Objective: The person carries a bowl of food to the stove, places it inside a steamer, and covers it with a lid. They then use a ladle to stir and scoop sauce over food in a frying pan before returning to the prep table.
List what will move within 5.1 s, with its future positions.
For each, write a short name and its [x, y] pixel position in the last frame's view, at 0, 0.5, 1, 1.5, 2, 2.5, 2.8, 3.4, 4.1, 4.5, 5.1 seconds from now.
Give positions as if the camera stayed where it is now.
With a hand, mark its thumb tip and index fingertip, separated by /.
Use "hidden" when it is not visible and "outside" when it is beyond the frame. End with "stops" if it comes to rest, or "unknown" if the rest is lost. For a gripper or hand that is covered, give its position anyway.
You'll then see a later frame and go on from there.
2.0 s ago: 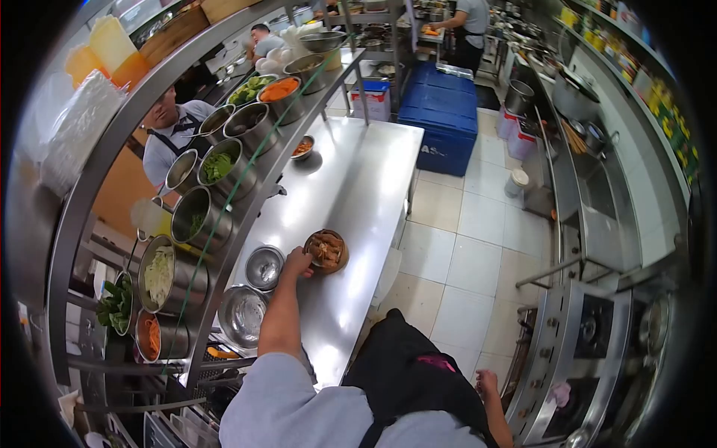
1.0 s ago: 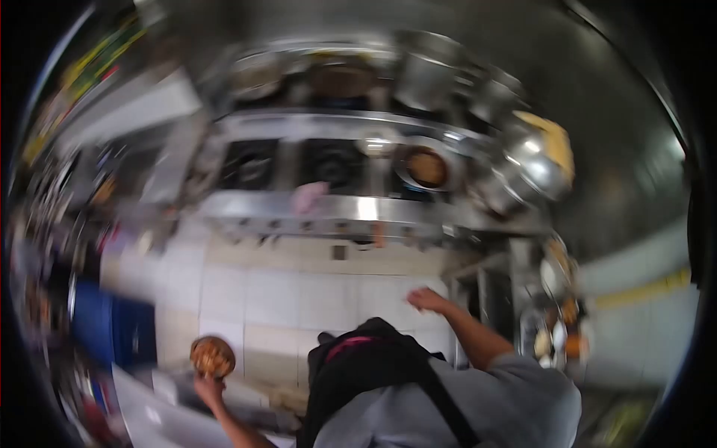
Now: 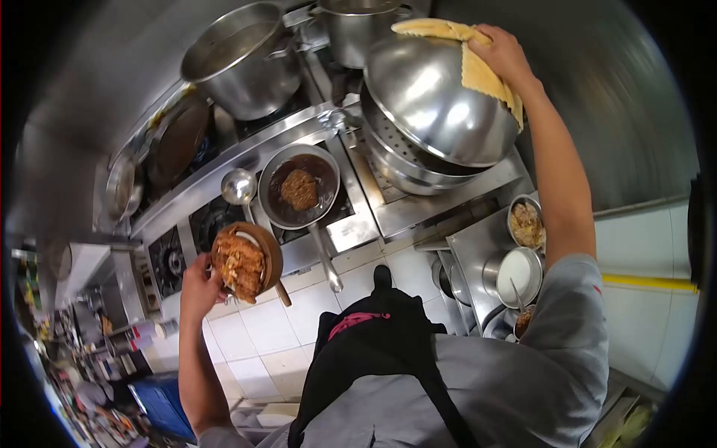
brown bowl of food: [247, 260] [400, 89] [440, 129] hidden hidden hidden hidden hidden hidden hidden hidden
domed steel steamer lid: [441, 99] [471, 60] [471, 60] [439, 103] [439, 111] stops
yellow cloth: [479, 58] [534, 47] [527, 39] [464, 68] [472, 73] stops
steel ladle with wooden handle: [248, 213] [248, 213] [248, 213] [248, 213] [248, 213] [242, 233] [241, 236] [266, 238] [268, 240] [265, 235] [269, 223]
left hand: [219, 270]/[221, 262] [372, 81]/[368, 84] [419, 118]/[415, 123] [274, 185]/[277, 186] [276, 287]/[268, 289] [262, 279]/[269, 288] [265, 286]/[266, 287] [255, 292]/[249, 278] [253, 293]/[252, 280] [253, 288]/[254, 282] [267, 283]/[267, 274]
right hand: [472, 41]/[478, 28] [530, 22]/[531, 26] [530, 24]/[527, 25] [468, 47]/[477, 34] [411, 235]/[407, 245] [416, 222]/[411, 223] [419, 226]/[415, 223] [418, 298]/[417, 299] [397, 355]/[394, 356] [412, 337]/[409, 337] [402, 364]/[398, 367]

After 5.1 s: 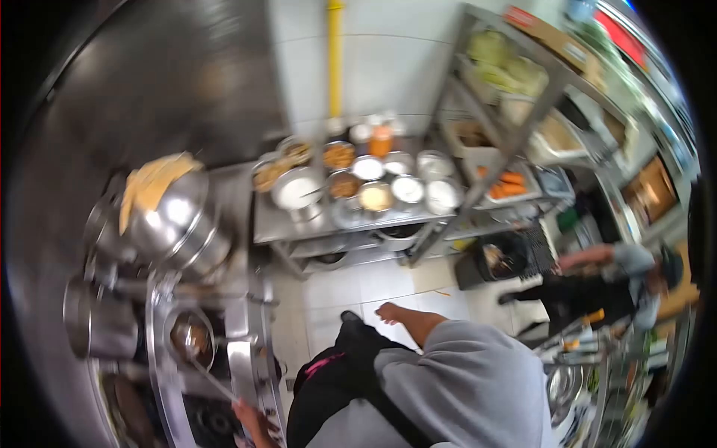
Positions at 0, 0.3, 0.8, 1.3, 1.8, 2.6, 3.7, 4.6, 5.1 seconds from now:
steel ladle with wooden handle: [213, 381] [213, 376] [211, 382] [214, 379] [202, 399] [206, 396] [213, 392] [208, 391] [204, 391]
left hand: [246, 400]/[241, 397] [244, 400]/[236, 403] [240, 406]/[233, 404] [240, 397]/[242, 400] [233, 430]/[219, 425] [224, 415]/[227, 420] [232, 406]/[228, 402] [237, 405]/[221, 405] [219, 407]/[214, 402]
right hand: [377, 314]/[380, 318] [385, 319]/[387, 325] [385, 318]/[389, 325] [374, 315]/[376, 317] [368, 315]/[371, 316] [367, 318]/[368, 320] [367, 319]/[368, 321] [372, 324]/[372, 325] [358, 317]/[360, 318]

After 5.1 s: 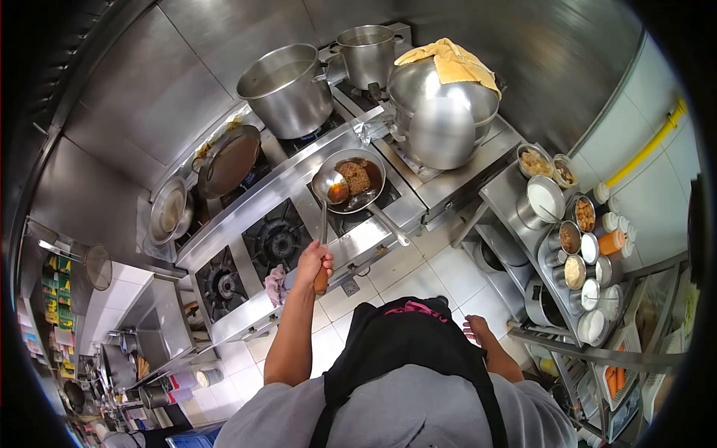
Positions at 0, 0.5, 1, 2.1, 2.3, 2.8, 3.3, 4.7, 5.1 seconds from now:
left hand: [327, 246]/[324, 238] [334, 252]/[323, 235] [335, 255]/[327, 242] [339, 257]/[326, 242] [331, 249]/[325, 238] [344, 247]/[331, 228] [343, 260]/[329, 243] [331, 241]/[324, 228] [336, 242]/[324, 223]

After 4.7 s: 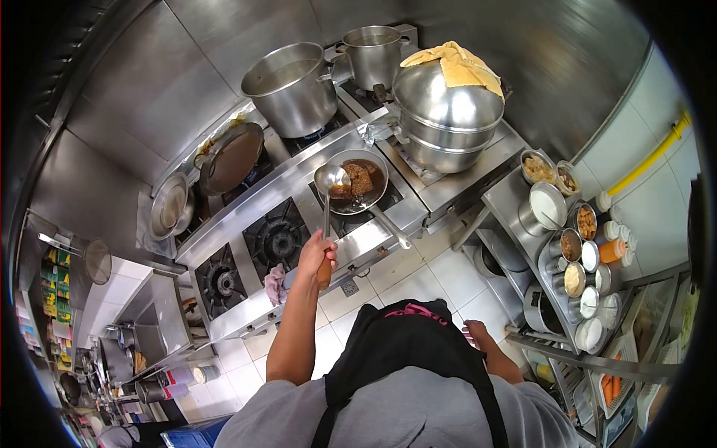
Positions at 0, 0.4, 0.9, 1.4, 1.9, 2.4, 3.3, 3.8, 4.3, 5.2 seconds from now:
steel ladle with wooden handle: [326, 218] [328, 215] [332, 229] [332, 206] [344, 208] [335, 220] [312, 237] [321, 226] [323, 229] [327, 219]
left hand: [332, 243]/[325, 229] [337, 244]/[326, 223] [339, 252]/[332, 241] [342, 238]/[330, 220] [340, 249]/[336, 226] [311, 268]/[320, 244] [293, 281]/[295, 256] [310, 272]/[308, 251] [328, 256]/[321, 242] [321, 241]/[321, 243]
right hand: [466, 322]/[465, 324] [467, 321]/[465, 323] [466, 326]/[464, 327] [465, 326]/[463, 328] [467, 331]/[466, 332] [467, 323]/[465, 325] [467, 324]/[465, 326] [469, 324]/[467, 326] [468, 326]/[467, 328] [419, 256]/[428, 247]

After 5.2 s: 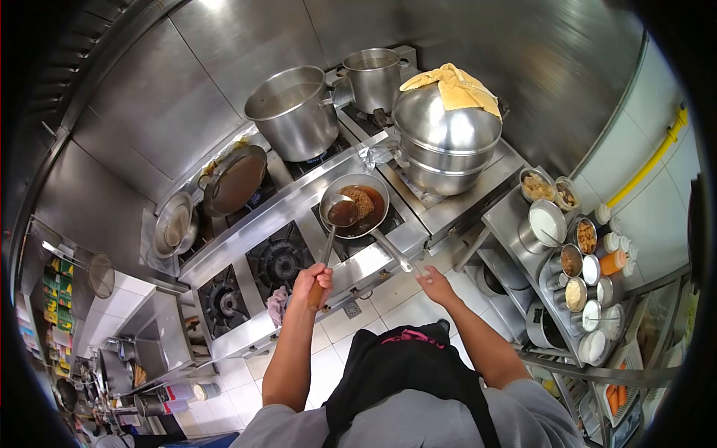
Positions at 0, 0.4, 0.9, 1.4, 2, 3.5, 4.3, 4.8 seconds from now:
steel ladle with wooden handle: [329, 243] [326, 227] [330, 246] [339, 259] [326, 244] [326, 237] stops
left hand: [323, 265]/[323, 267] [332, 248]/[330, 246] [338, 283]/[327, 262] [349, 297]/[338, 282] [324, 265]/[323, 260] [331, 260]/[330, 254] [343, 272]/[333, 255] [339, 271]/[329, 255]
right hand: [420, 279]/[428, 270] [399, 264]/[407, 257] [409, 257]/[413, 251] [404, 258]/[412, 251] [459, 294]/[454, 303] [462, 323]/[461, 326] stops

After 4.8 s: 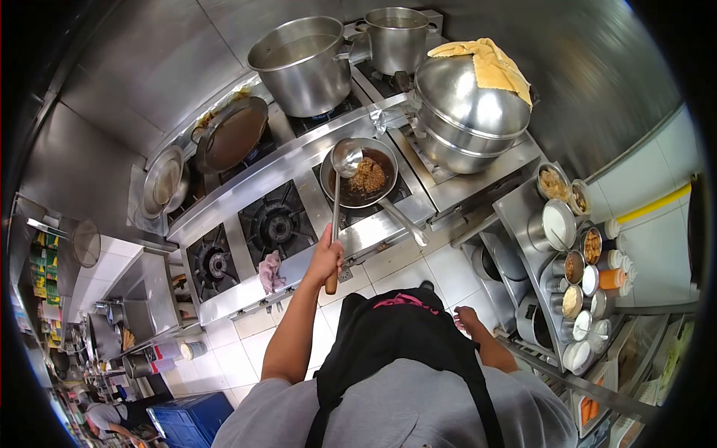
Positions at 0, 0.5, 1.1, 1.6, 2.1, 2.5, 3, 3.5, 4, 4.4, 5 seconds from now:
steel ladle with wooden handle: [336, 207] [349, 205] [350, 206] [350, 199] [348, 215] [346, 206] [341, 224] [350, 219] [347, 215] [344, 215] [332, 230]
left hand: [341, 246]/[331, 226] [350, 245]/[340, 221] [350, 246]/[340, 223] [349, 229]/[343, 215] [346, 262]/[339, 233] [347, 252]/[339, 229] [341, 270]/[333, 245] [341, 267]/[337, 240] [343, 256]/[339, 229] [339, 263]/[334, 235] [334, 264]/[326, 245]

